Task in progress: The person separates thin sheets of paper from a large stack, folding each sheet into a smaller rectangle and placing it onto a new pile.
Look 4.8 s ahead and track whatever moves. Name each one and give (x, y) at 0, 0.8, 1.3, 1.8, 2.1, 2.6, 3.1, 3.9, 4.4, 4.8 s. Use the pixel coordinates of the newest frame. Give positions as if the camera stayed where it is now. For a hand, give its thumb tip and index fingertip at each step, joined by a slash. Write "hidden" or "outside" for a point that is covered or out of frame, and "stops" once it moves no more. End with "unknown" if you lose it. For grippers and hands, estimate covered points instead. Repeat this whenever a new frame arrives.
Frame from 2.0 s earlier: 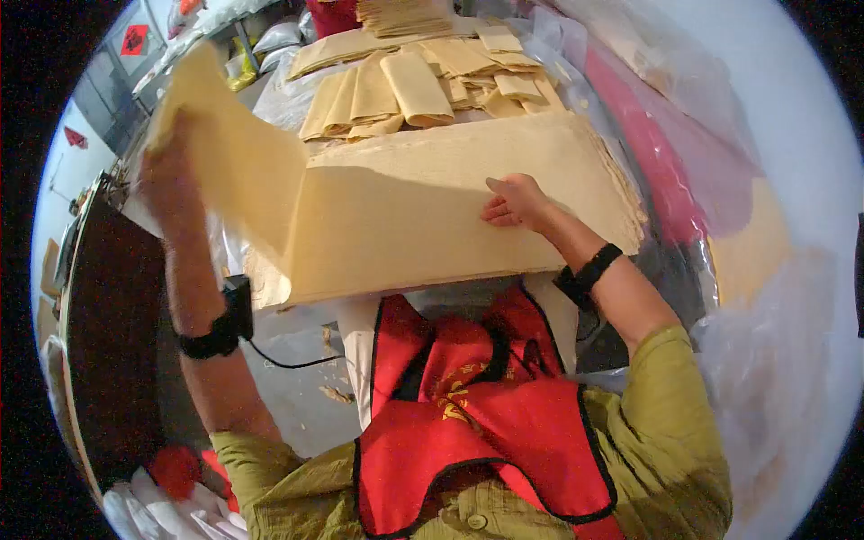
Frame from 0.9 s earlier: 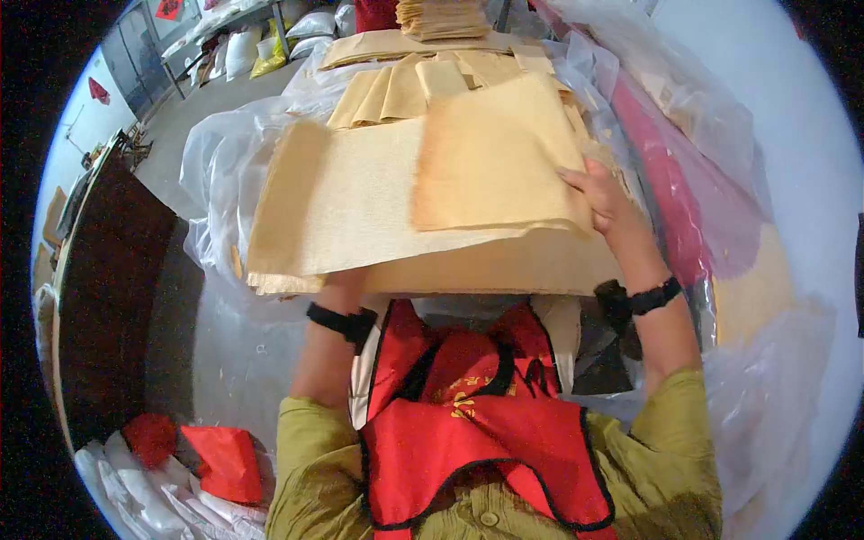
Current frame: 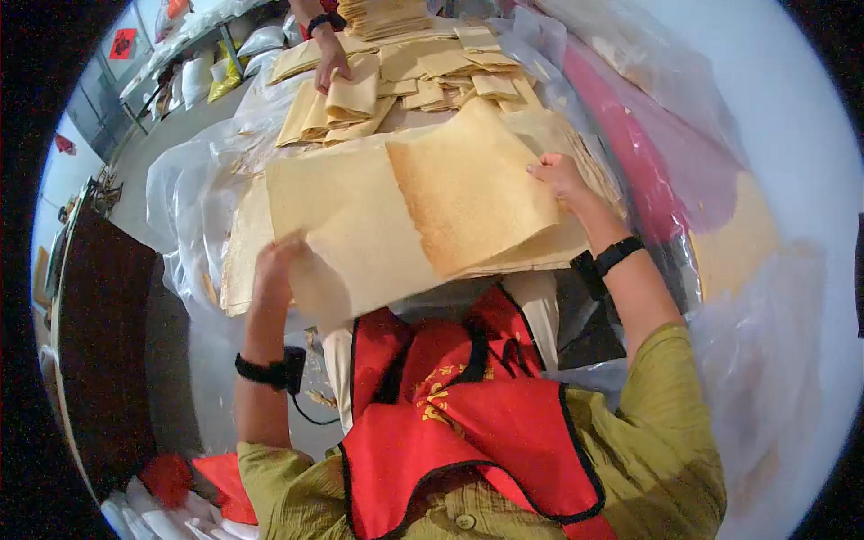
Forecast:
thin yellow paper sheet: (412, 209) (391, 196) (444, 145) (448, 162) (449, 172) (492, 159) (495, 165) (479, 208) (405, 213) (362, 92)
left hand: (299, 242)/(305, 240) (335, 253)/(326, 240) (449, 212)/(454, 165) (488, 223)/(474, 185) (413, 171)/(394, 175) (504, 160)/(484, 134) (500, 171)/(481, 150) (458, 209)/(461, 202) (367, 179)/(374, 182) (299, 134)/(318, 135)
right hand: (524, 170)/(528, 173) (472, 214)/(480, 194) (475, 207)/(481, 190) (481, 190)/(474, 169) (482, 192)/(475, 166) (499, 190)/(493, 173) (527, 161)/(529, 141) (493, 158)/(494, 167) (431, 204)/(435, 211) (415, 111)/(417, 123)

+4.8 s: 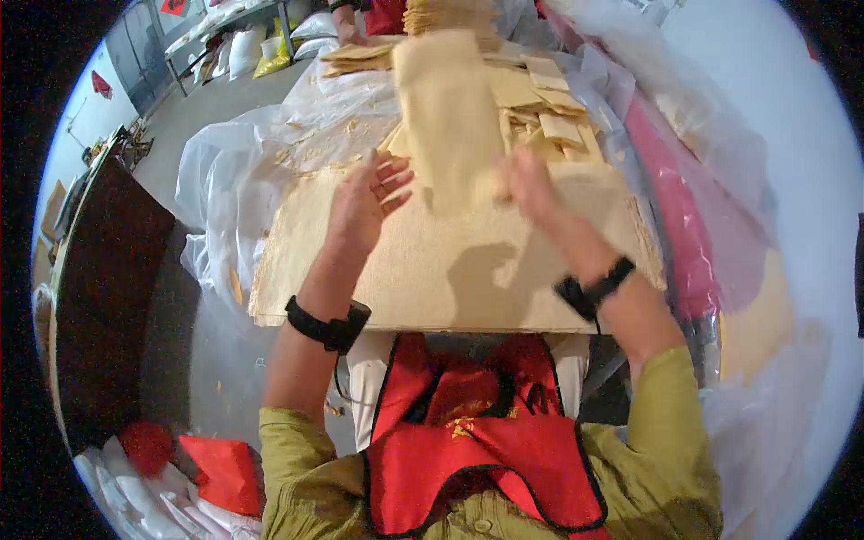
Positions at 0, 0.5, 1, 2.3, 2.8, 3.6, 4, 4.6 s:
thin yellow paper sheet: (452, 256) (452, 256) (417, 263) (482, 234) (475, 238) (499, 236) (587, 210) (527, 214)
left hand: (373, 153)/(391, 158) (289, 321)/(289, 313) (279, 310)/(277, 305) (487, 308)/(478, 272) (439, 227)/(437, 236) (424, 264)/(426, 255) (423, 258)/(424, 250) (395, 253)/(411, 257)
right hand: (499, 154)/(497, 167) (501, 250)/(499, 235) (484, 276)/(483, 259) (515, 296)/(514, 278) (492, 320)/(507, 269) (457, 282)/(464, 278) (659, 178)/(649, 176) (453, 247)/(451, 237)

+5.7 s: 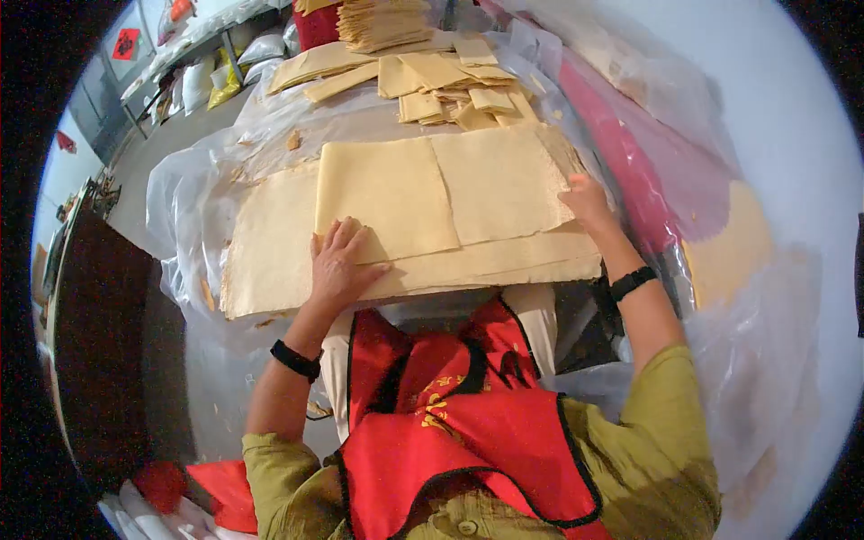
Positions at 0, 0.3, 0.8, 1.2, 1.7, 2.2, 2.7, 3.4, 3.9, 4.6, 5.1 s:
thin yellow paper sheet: (432, 196) (405, 197) (388, 195) (387, 201) (410, 188) (410, 186) (423, 204) (380, 195) (380, 104) stops
thin yellow paper sheet: hidden hidden hidden hidden hidden hidden hidden (465, 174) (465, 174) (347, 234) (348, 219)
left hand: (383, 267)/(362, 232) (390, 186)/(395, 193) (343, 208)/(335, 203) (339, 201)/(330, 196) (434, 193)/(416, 164) (431, 203)/(417, 176) (398, 198)/(401, 196) (298, 177)/(319, 177) (247, 313)/(255, 309) (221, 301)/(231, 295) (214, 264)/(221, 260)
right hand: (558, 189)/(569, 175) (457, 169)/(451, 148) (395, 205)/(398, 165) (400, 219)/(411, 181) (425, 235)/(422, 201) (442, 219)/(443, 193) (442, 207)/(444, 198) (424, 205)/(428, 213) (418, 216)/(414, 203) (412, 235)/(410, 222) (283, 274)/(286, 231)

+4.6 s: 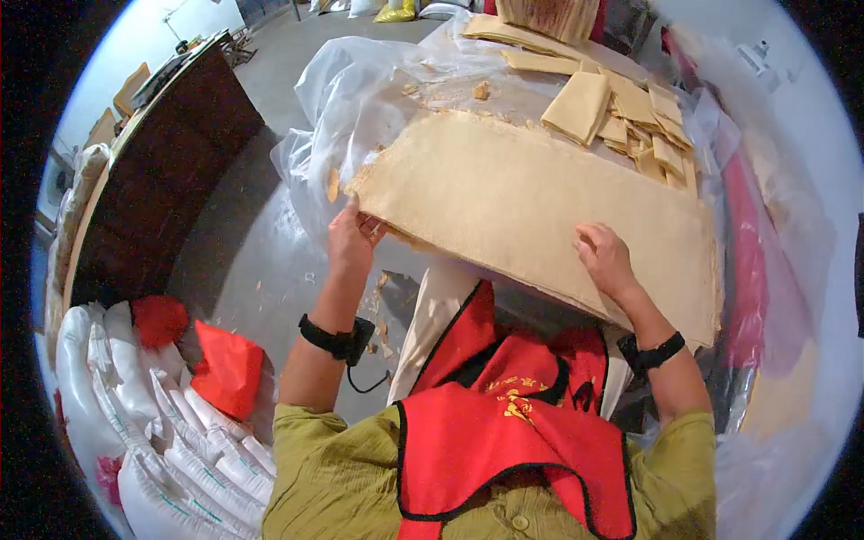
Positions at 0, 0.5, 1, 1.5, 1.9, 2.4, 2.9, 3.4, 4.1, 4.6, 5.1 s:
thin yellow paper sheet: (527, 209) (535, 197) (535, 200) (540, 203) (545, 207) (581, 208) (597, 232) (599, 236) (609, 225) (781, 201) (589, 214)
left hand: (356, 199)/(368, 199) (378, 161)/(388, 161) (376, 171)/(375, 161) (477, 191)/(451, 156) (420, 182)/(421, 170) (520, 210)/(524, 195) (546, 216)/(538, 206) (541, 229)/(527, 233) (549, 217)/(548, 228) (552, 212)/(546, 224) (522, 226)/(522, 217)
right hand: (581, 243)/(582, 230) (466, 214)/(483, 175) (494, 156)/(486, 166) (495, 154)/(478, 170) (506, 173)/(501, 179) (639, 272)/(629, 272) (662, 289)/(648, 290) (603, 294)/(606, 292) (633, 251)/(636, 239) (821, 177)/(813, 167) (561, 274)/(562, 264)

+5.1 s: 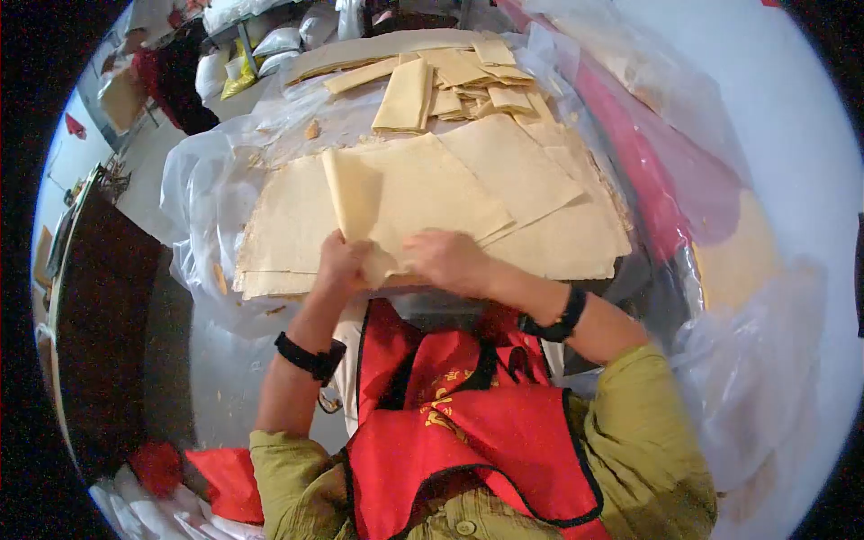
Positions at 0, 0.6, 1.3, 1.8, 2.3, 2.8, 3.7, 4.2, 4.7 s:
thin yellow paper sheet: (439, 192) (422, 208) (370, 200) (368, 220) (393, 210) (387, 217) (406, 220) (381, 216) (364, 107)
left hand: (370, 238)/(369, 229) (442, 288)/(425, 236) (375, 242)/(385, 239) (294, 224)/(279, 225) (359, 228)/(353, 221) (406, 256)/(397, 240) (377, 211)/(382, 215) (317, 169)/(328, 173) (272, 267)/(280, 266)
right hand: (417, 263)/(417, 252) (532, 200)/(553, 187) (384, 186)/(389, 159) (371, 251)/(370, 205) (372, 243)/(372, 209) (437, 209)/(436, 192) (418, 206)/(417, 205) (411, 230)/(414, 232) (421, 187)/(423, 181)

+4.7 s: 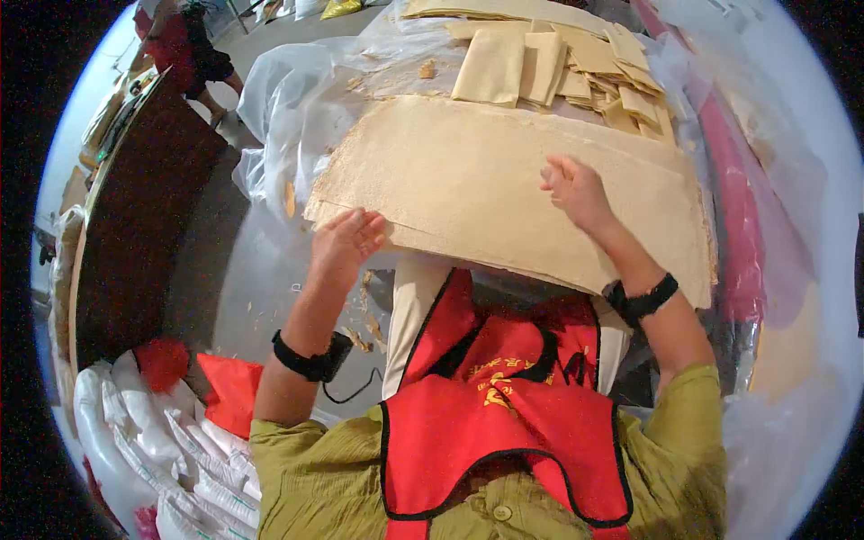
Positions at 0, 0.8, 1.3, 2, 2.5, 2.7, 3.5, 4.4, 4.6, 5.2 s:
thin yellow paper sheet: (506, 189) (521, 191) (516, 155) (512, 168) (540, 183) (560, 198) (564, 196) (575, 183) (583, 179) (637, 180)
left hand: (359, 207)/(367, 207) (391, 158)/(390, 170) (515, 221)/(539, 191) (517, 227)/(519, 195) (471, 180)/(466, 171) (442, 169)/(433, 154) (510, 182)/(497, 187) (528, 166)/(515, 171) (548, 155)/(534, 160) (599, 48)/(593, 48)
right hand: (547, 171)/(548, 165) (544, 213)/(543, 194) (557, 228)/(555, 223) (573, 209)/(576, 184) (619, 258)/(609, 251) (625, 262)/(617, 254) (553, 308)/(546, 279) (478, 257)/(486, 240) (484, 260)/(491, 241) (491, 265)/(502, 226)

